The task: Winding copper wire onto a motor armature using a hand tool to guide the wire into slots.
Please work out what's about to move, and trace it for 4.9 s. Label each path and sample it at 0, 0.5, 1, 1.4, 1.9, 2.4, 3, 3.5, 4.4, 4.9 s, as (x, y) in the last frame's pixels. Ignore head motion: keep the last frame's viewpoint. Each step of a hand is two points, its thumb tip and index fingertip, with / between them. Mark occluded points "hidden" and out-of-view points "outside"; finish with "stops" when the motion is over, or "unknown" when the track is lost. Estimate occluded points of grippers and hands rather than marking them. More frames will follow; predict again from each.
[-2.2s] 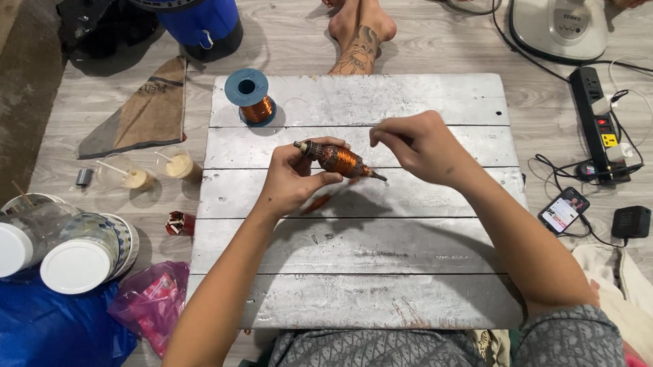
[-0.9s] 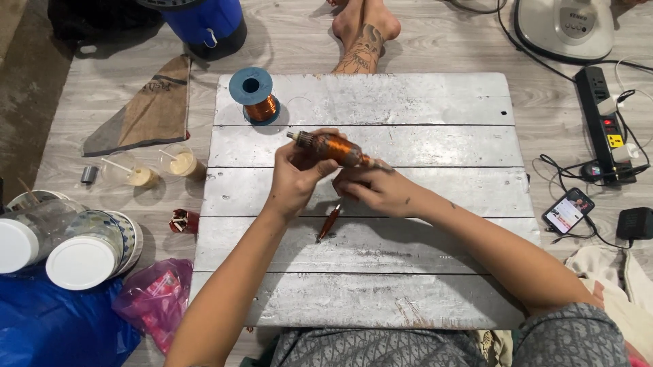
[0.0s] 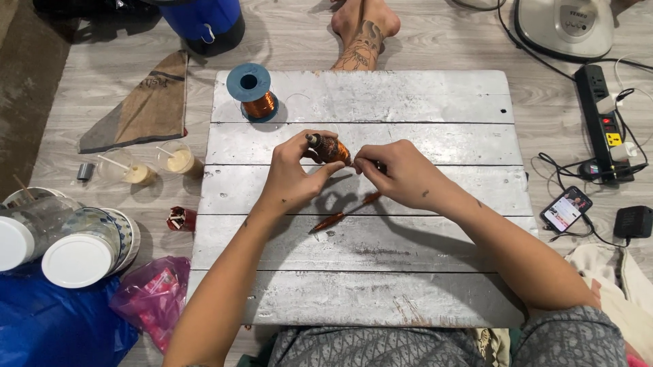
copper-wound motor armature: (330, 149) (339, 156) (334, 158) (313, 148) (310, 150) (338, 167) (342, 169) (346, 172) stops
thin metal rod tool wrapped with copper wire: (349, 211) (349, 211) (349, 211) (348, 204) (393, 183) (393, 173) stops
left hand: (344, 164)/(338, 139) (341, 156)/(349, 143) (343, 157)/(347, 143) (320, 143)/(323, 129) (323, 149)/(321, 132) (350, 173)/(353, 153) (356, 174)/(359, 158) (359, 179)/(361, 162) stops
right hand: (365, 161)/(362, 175) (364, 153)/(359, 161) (363, 159)/(356, 150) (332, 237)/(329, 217) (380, 205)/(390, 204) (370, 174)/(368, 164) (369, 186)/(369, 180) (373, 186)/(375, 181) (380, 174)/(383, 185) (386, 164)/(382, 174)

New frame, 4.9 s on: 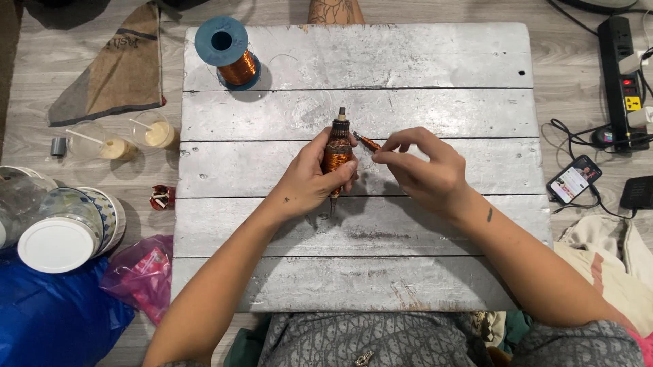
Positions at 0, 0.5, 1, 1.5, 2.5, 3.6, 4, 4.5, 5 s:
copper-wound motor armature: (338, 157) (342, 157) (338, 156) (337, 155) (336, 156) (310, 136) (279, 114) (191, 96) (173, 101)
thin metal rod tool wrapped with copper wire: (390, 160) (390, 160) (390, 160) (390, 160) (390, 160) (390, 160) (397, 159) (454, 175) (462, 167)
left hand: (353, 163)/(358, 145) (357, 169)/(354, 147) (353, 164)/(353, 147) (351, 162)/(352, 145) (352, 163)/(354, 144) (332, 141)/(327, 124) (295, 117)/(295, 96) (204, 91)/(206, 69) (185, 99)/(190, 80)
right hand: (383, 146)/(377, 158) (374, 164)/(369, 173) (378, 160)/(370, 158) (385, 161)/(377, 156) (383, 157)/(382, 157) (360, 152)/(361, 155) (391, 148)/(389, 146) (423, 116)/(423, 114) (428, 97)/(425, 97)

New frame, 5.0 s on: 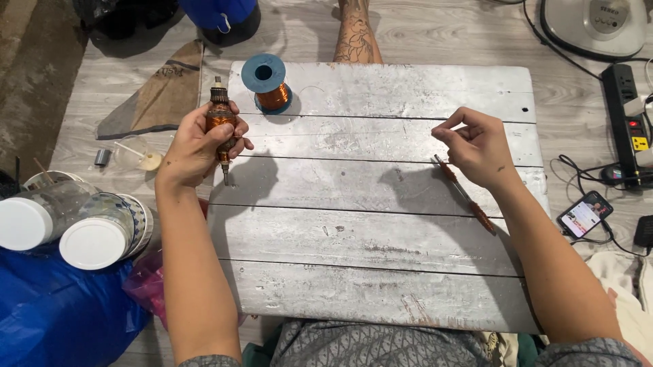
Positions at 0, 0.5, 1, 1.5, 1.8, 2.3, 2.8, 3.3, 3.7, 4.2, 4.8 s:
copper-wound motor armature: (221, 125) (263, 130) (326, 157) (343, 165) (337, 163) (331, 161) (339, 160) (345, 158) (360, 173) (363, 158) (348, 149)
left hand: (233, 124)/(236, 110) (276, 126)/(278, 111) (328, 142)/(340, 138) (337, 151)/(359, 151) (331, 150)/(352, 156) (321, 153)/(347, 149) (331, 150)/(356, 143) (338, 153)/(357, 141) (357, 168)/(369, 157) (358, 162)/(364, 134) (359, 167)/(352, 140)
right hand: (439, 132)/(437, 131) (417, 152)/(424, 99) (357, 167)/(359, 161) (395, 164)/(389, 163) (416, 158)/(402, 156) (425, 144)/(419, 148) (408, 180)/(390, 121) (386, 164)/(386, 159) (408, 146)/(407, 144) (372, 154)/(364, 158) (395, 154)/(382, 154)

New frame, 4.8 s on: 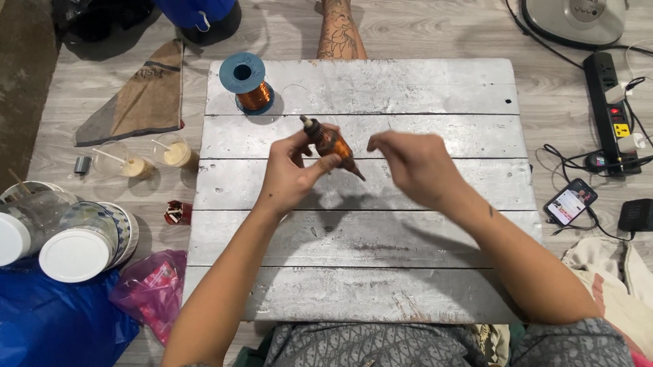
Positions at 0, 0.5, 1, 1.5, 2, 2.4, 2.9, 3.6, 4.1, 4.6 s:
copper-wound motor armature: (333, 146) (334, 138) (349, 155) (324, 135) (347, 154) (324, 138) (337, 144) (345, 146) (345, 153) (336, 143)
thin metal rod tool wrapped with copper wire: (459, 185) (458, 186) (452, 193) (410, 192) (399, 177) (369, 193) (365, 189) (378, 253) (399, 218) (379, 207)
left hand: (344, 163)/(336, 136) (341, 145)/(337, 123) (359, 167)/(356, 141) (342, 150)/(331, 132) (352, 164)/(353, 134) (340, 154)/(331, 128) (340, 155)/(341, 130) (353, 152)/(351, 133) (353, 155)/(350, 139) (352, 148)/(342, 135)
right hand: (380, 148)/(367, 149) (338, 190)/(338, 199) (377, 136)/(363, 142) (355, 180)/(350, 187) (350, 180)/(349, 193) (373, 169)/(366, 173) (341, 197)/(333, 200) (346, 179)/(341, 189) (381, 134)/(367, 135) (372, 164)/(360, 161)

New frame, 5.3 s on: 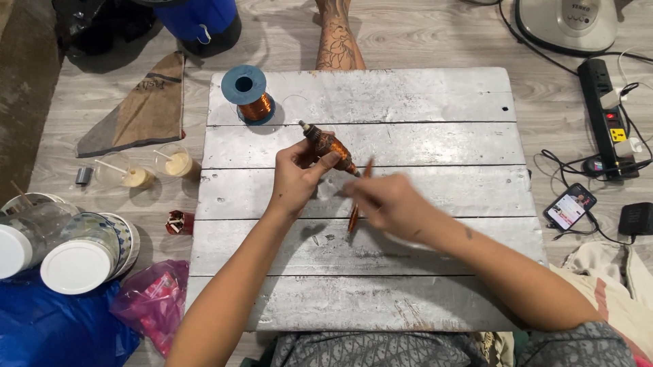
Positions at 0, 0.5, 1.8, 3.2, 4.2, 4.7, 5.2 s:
copper-wound motor armature: (331, 149) (341, 157) (333, 152) (341, 152) (338, 150) (352, 165) (334, 150)
thin metal rod tool wrapped with copper wire: (360, 197) (352, 196) (366, 234) hidden (382, 193) (363, 201) (345, 208)
left hand: (342, 155)/(337, 144) (342, 159)/(343, 142) (350, 164)/(340, 145) (358, 160)/(349, 144) (347, 155)/(341, 142) (359, 168)/(356, 149) (351, 162)/(340, 152)
right hand: (353, 193)/(345, 198) (342, 201)/(339, 204) (383, 156)/(373, 158) (338, 213)/(330, 221) (345, 213)/(339, 224) (378, 148)/(365, 148) (366, 190)/(355, 192)

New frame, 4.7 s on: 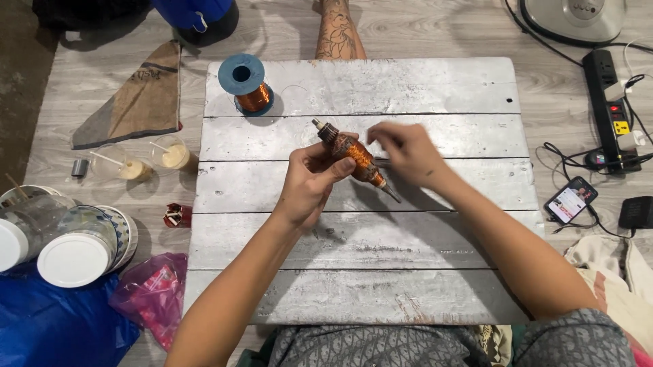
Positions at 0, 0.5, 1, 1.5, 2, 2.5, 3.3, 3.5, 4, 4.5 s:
copper-wound motor armature: (353, 157) (334, 141) (355, 150) (347, 147) (324, 130) (346, 142) (336, 137) (329, 134) (337, 137) (348, 155)
thin metal rod tool wrapped with copper wire: (364, 193) (345, 201) (381, 210) (429, 214) (383, 191) (349, 196) (446, 210) (437, 207) (413, 200) (397, 187)
left hand: (360, 160)/(357, 140) (352, 154)/(341, 143) (367, 159)/(362, 142) (362, 164)/(354, 142) (342, 143)/(331, 120) (359, 157)/(353, 132) (347, 152)/(339, 125) (346, 152)/(333, 120) (356, 159)/(343, 123) (364, 177)/(356, 139)
right hand: (379, 139)/(366, 139) (367, 183)/(355, 184) (360, 180)/(351, 186) (404, 140)/(390, 138) (351, 203)/(345, 212) (353, 162)/(340, 160) (335, 198)/(332, 196) (360, 190)/(349, 199) (335, 196)/(327, 199) (373, 131)/(364, 129)

